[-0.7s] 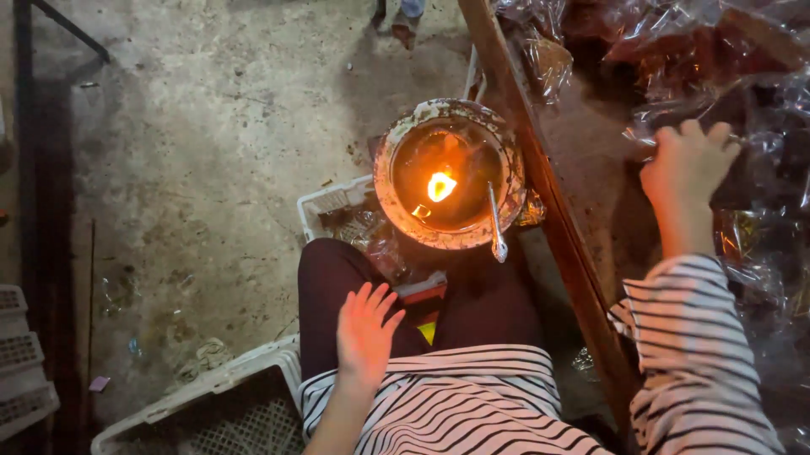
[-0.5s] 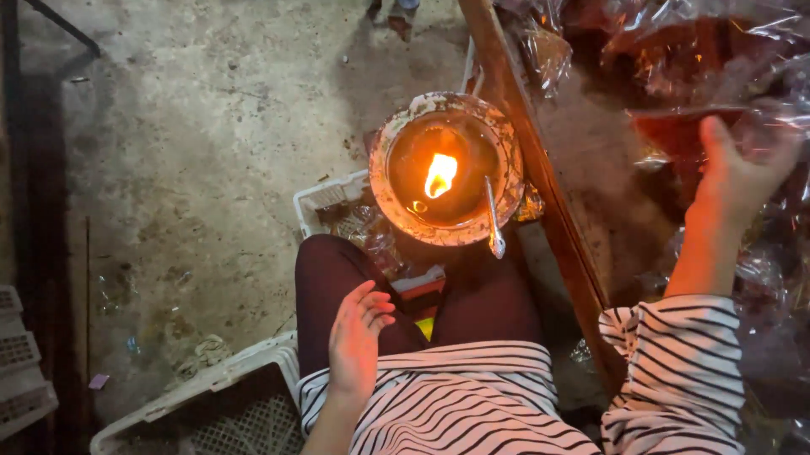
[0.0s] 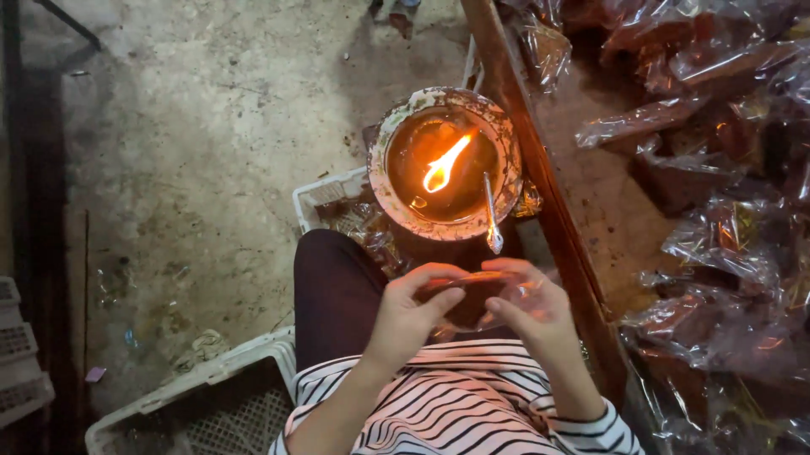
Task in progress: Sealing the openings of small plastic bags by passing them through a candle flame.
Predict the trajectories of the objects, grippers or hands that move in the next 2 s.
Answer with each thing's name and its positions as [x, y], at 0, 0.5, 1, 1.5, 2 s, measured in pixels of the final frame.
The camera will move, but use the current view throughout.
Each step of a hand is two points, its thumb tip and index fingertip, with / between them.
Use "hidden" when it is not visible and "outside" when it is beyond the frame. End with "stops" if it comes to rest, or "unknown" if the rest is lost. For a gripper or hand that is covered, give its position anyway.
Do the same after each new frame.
small clear plastic bag with reddish-brown contents: [478, 301] [462, 324] [458, 374] [464, 322] [430, 340]
left hand: [465, 294]/[461, 268] [452, 317]/[452, 297] [433, 376]/[424, 323] [450, 306]/[453, 295] [401, 283]/[389, 320]
right hand: [489, 296]/[496, 266] [473, 324]/[468, 308] [477, 340]/[490, 354] [501, 332]/[499, 320] [455, 353]/[427, 332]

